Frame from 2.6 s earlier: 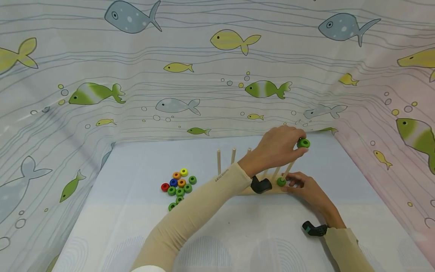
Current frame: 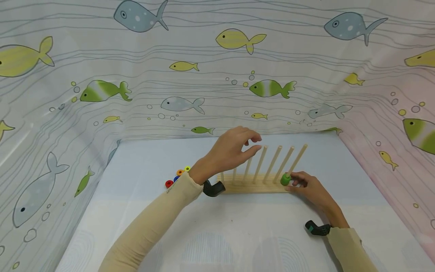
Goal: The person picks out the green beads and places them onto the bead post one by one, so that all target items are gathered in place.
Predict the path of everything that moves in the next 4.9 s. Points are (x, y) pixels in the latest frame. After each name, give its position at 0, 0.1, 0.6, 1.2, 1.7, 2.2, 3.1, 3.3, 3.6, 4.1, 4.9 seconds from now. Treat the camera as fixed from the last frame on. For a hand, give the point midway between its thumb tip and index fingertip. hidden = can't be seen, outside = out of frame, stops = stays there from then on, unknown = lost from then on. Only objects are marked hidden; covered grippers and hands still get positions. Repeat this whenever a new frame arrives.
left hand: (256, 145) (254, 145) (242, 144) (226, 150) (216, 161) (206, 170) (184, 187) (180, 191) (175, 197) (171, 203) (173, 207)

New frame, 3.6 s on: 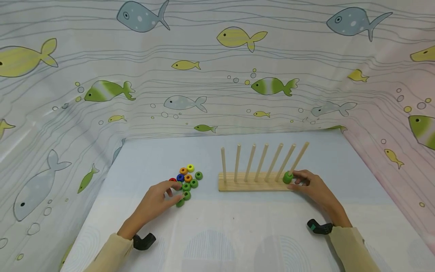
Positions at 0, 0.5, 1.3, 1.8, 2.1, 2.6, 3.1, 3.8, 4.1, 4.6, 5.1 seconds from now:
green wooden bead: (180, 202) (180, 202) (179, 201) (179, 199) (178, 198) (175, 194) (176, 188) (181, 177) (182, 172) (186, 163) (190, 153)
left hand: (177, 194) (174, 200) (175, 203) (175, 202) (175, 200) (172, 196) (173, 189) (177, 179) (179, 175) (183, 165) (189, 156)

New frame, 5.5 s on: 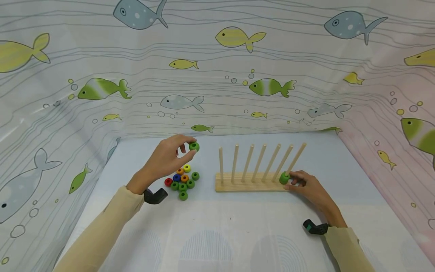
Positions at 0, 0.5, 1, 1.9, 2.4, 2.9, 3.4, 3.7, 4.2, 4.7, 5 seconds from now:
green wooden bead: (194, 147) (202, 140) (212, 137) (228, 135) (240, 135) (252, 137) (265, 138) (272, 140) (281, 139) (290, 139) (297, 140)
left hand: (191, 149) (199, 142) (209, 138) (226, 136) (239, 137) (250, 139) (264, 141) (271, 141) (280, 141) (290, 141) (297, 142)

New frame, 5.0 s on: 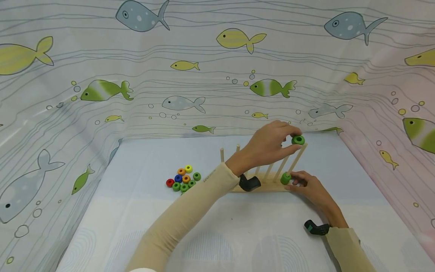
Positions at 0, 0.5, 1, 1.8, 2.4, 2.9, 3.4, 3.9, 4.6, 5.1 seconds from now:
green wooden bead: (298, 141) (305, 141) (308, 142) (287, 175) stops
left hand: (298, 142) (305, 143) (308, 144) (305, 144) (288, 142) (274, 142) (258, 142) (239, 143) (216, 155) (203, 165)

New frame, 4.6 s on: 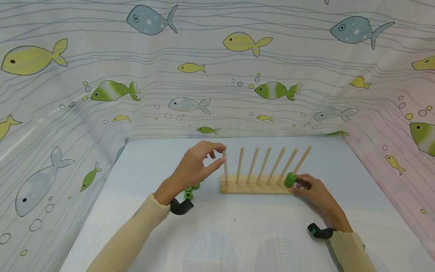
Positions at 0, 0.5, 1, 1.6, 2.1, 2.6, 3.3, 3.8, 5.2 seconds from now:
green wooden bead: (188, 195) (188, 195) (188, 195) (188, 195) (188, 195) (190, 196) (192, 199) (193, 199) (209, 192)
left hand: (221, 155) (208, 166) (195, 183) (182, 193) (180, 198) (181, 201) (187, 201) (190, 201) (206, 195)

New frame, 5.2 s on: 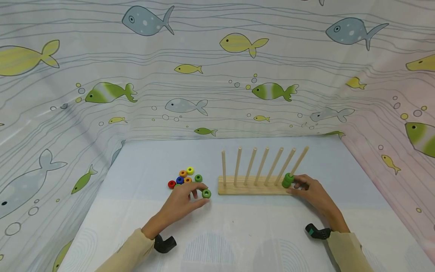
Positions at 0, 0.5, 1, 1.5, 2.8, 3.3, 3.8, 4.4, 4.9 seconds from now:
green wooden bead: (207, 193) (214, 191) (224, 187) (238, 184) (271, 176) (285, 174) (299, 168) (309, 155) (310, 150)
left hand: (204, 197) (212, 194) (221, 190) (236, 187) (270, 179) (284, 176) (298, 170) (308, 156) (309, 151)

